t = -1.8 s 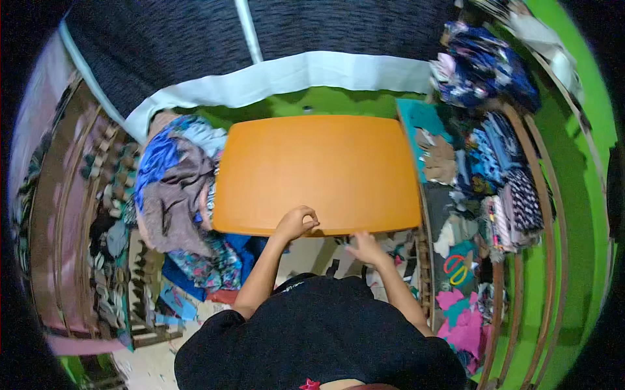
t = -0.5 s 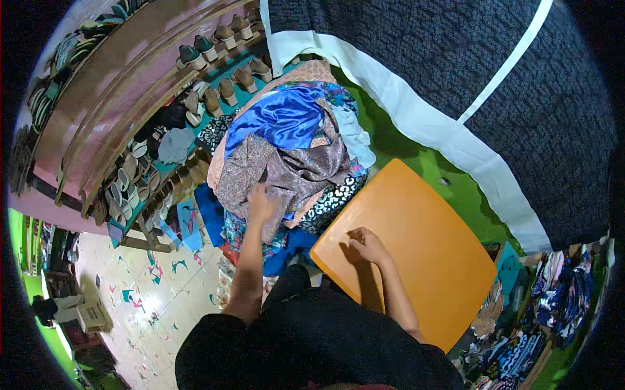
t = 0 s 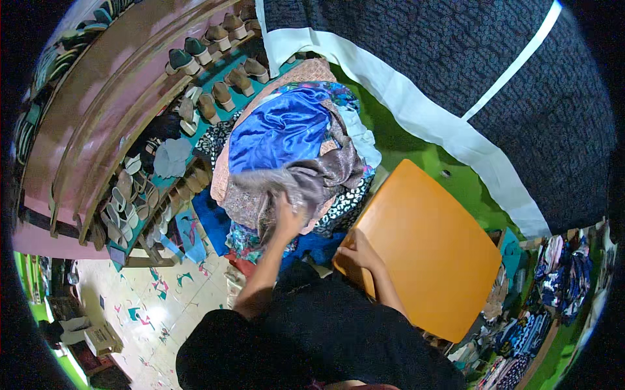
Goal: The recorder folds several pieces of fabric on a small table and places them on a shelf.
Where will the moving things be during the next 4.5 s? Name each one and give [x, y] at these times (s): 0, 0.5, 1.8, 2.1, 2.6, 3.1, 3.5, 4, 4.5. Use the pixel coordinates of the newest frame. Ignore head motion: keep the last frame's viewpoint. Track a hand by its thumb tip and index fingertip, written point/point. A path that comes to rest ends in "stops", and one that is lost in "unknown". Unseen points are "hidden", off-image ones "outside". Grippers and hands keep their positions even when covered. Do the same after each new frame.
shiny purple-grey metallic fabric: [298, 183] [350, 220] [476, 232] [460, 238] [468, 250] [461, 251] [465, 256] [479, 268] [462, 266]
left hand: [306, 205]/[292, 191] [345, 255]/[344, 238] [510, 201]/[510, 206] [466, 276]/[471, 268] [444, 301]/[453, 301] [419, 249]/[409, 240] [439, 236]/[436, 240] [466, 180]/[462, 179] [417, 246]/[406, 236]
right hand: [340, 249]/[348, 232] [395, 212]/[390, 208] [441, 284]/[443, 271] [467, 284]/[474, 275] [460, 265]/[471, 256] [499, 251]/[493, 250] [457, 280]/[461, 276] [492, 287]/[488, 282] [445, 296]/[447, 291]

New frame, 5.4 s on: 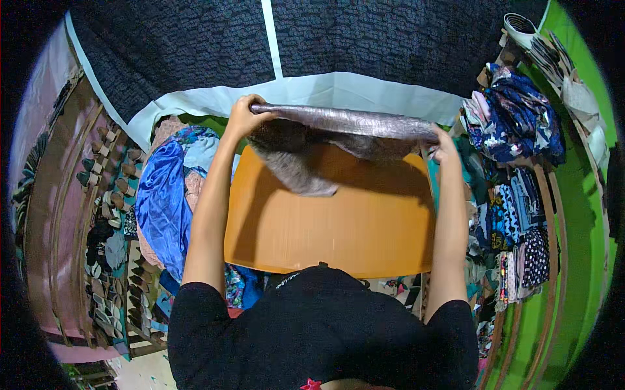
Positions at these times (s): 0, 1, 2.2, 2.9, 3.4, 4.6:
shiny purple-grey metallic fabric: [337, 132] [324, 166] [303, 218] [272, 257] [246, 236] [244, 223]
left hand: [272, 117]/[264, 103] [215, 139]/[227, 138] [213, 265]/[208, 260] [166, 261]/[169, 255] [257, 271]/[240, 241] [228, 249]/[234, 239]
right hand: [432, 121]/[426, 124] [408, 161]/[401, 160] [419, 266]/[418, 263] [431, 290]/[435, 292] [258, 247]/[265, 239] [242, 258]/[233, 252]

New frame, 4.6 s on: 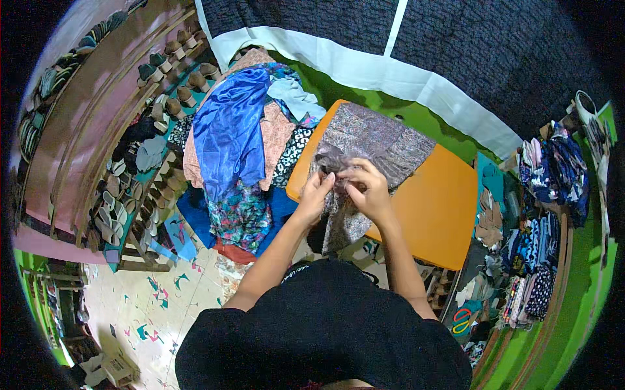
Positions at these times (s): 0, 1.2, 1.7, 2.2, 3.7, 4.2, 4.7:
shiny purple-grey metallic fabric: [363, 154] [376, 161] [385, 165] [384, 177] [468, 63] [408, 172] [390, 199]
left hand: [331, 173]/[336, 167] [335, 185]/[342, 172] [363, 201]/[368, 204] [354, 217]/[349, 202] outside [315, 179]/[331, 172] [290, 233]/[305, 226]
right hand: [350, 183]/[345, 174] [363, 194]/[368, 185] [377, 197]/[382, 186] [420, 131]/[426, 127] [546, 112]/[546, 104] [458, 247]/[458, 241] [426, 287]/[430, 282]

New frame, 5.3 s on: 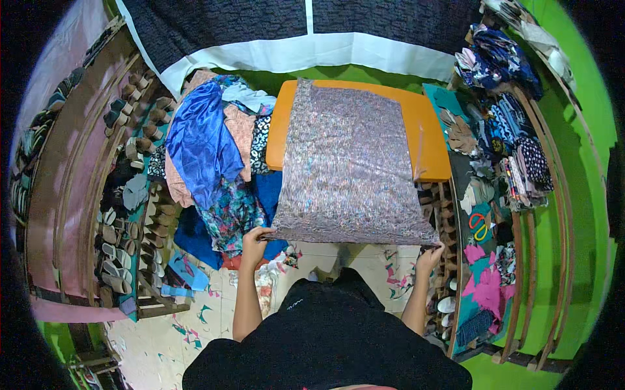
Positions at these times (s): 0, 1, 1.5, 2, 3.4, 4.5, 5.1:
shiny purple-grey metallic fabric: [350, 168] [358, 131] [349, 137] [335, 137] [349, 137] stops
left hand: [265, 240]/[273, 230] [284, 94]/[283, 96] [314, 124]/[303, 112] [309, 123]/[302, 112] [331, 122]/[322, 110] [290, 171]/[272, 175] [287, 162]/[289, 165]
right hand: [431, 246]/[435, 241] [439, 117]/[443, 117] [386, 118]/[400, 109] [307, 91]/[317, 81] [412, 156]/[418, 156] [412, 165]/[425, 159] [411, 171]/[413, 171]

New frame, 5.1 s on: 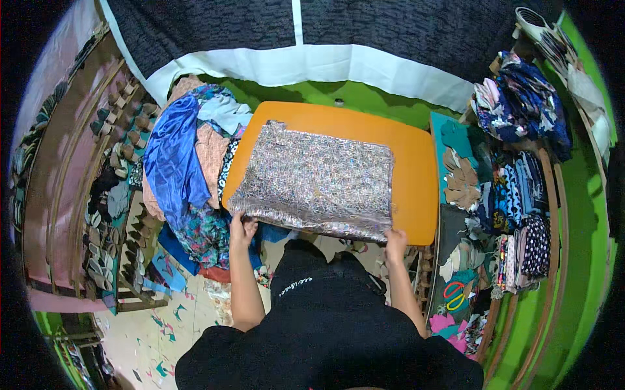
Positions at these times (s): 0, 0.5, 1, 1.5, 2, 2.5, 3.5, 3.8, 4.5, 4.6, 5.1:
shiny purple-grey metallic fabric: [317, 183] [320, 152] [318, 153] [307, 139] [324, 46] [315, 130] [313, 180] [318, 178] [314, 177] [315, 179] [317, 173]
left hand: [243, 209]/[247, 211] [263, 119]/[270, 121] [262, 146]/[253, 140] [279, 124]/[281, 114] [284, 39]/[285, 29] [273, 172]/[288, 153] [293, 160]/[289, 158] [296, 171]/[288, 162] [274, 187]/[282, 171] [278, 188]/[291, 173] [287, 168]/[286, 164]
right hand: [385, 231]/[389, 229] [396, 150]/[396, 152] [344, 159]/[355, 149] [294, 121]/[292, 112] [347, 31]/[348, 25] [341, 169]/[337, 165] [338, 172]/[345, 167] [349, 183]/[356, 171] [350, 204]/[337, 190] [346, 205]/[336, 192] [348, 183]/[353, 185]

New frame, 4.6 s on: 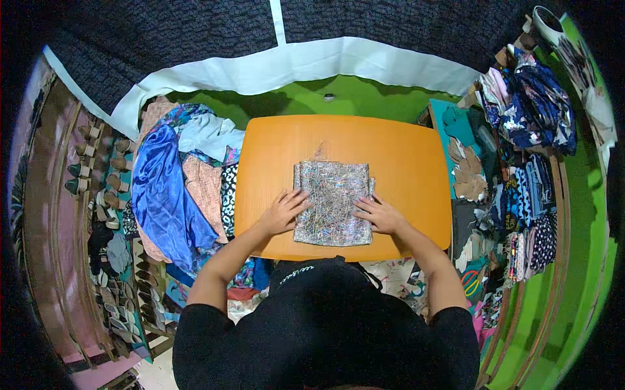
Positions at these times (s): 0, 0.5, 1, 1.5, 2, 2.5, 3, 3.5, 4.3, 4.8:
shiny purple-grey metallic fabric: [332, 203] [333, 192] [353, 192] [464, 268] [499, 315] [519, 308] [535, 252] [547, 222] [552, 241] [553, 239]
left hand: [295, 219]/[306, 203] [299, 194]/[296, 188] [330, 196]/[333, 181] [461, 243]/[467, 233] [541, 256]/[552, 242] [539, 250]/[545, 240] [522, 250]/[529, 243] [523, 246]/[525, 237] [525, 262]/[529, 254] [408, 224]/[409, 215]
right hand: [368, 224]/[356, 212] [365, 199]/[370, 199] [352, 198]/[370, 169] [440, 269]/[450, 246] [491, 324]/[490, 315] [510, 315]/[511, 303] [538, 254]/[535, 246] [548, 228]/[548, 224] [552, 245]/[550, 240] [480, 248]/[486, 246]

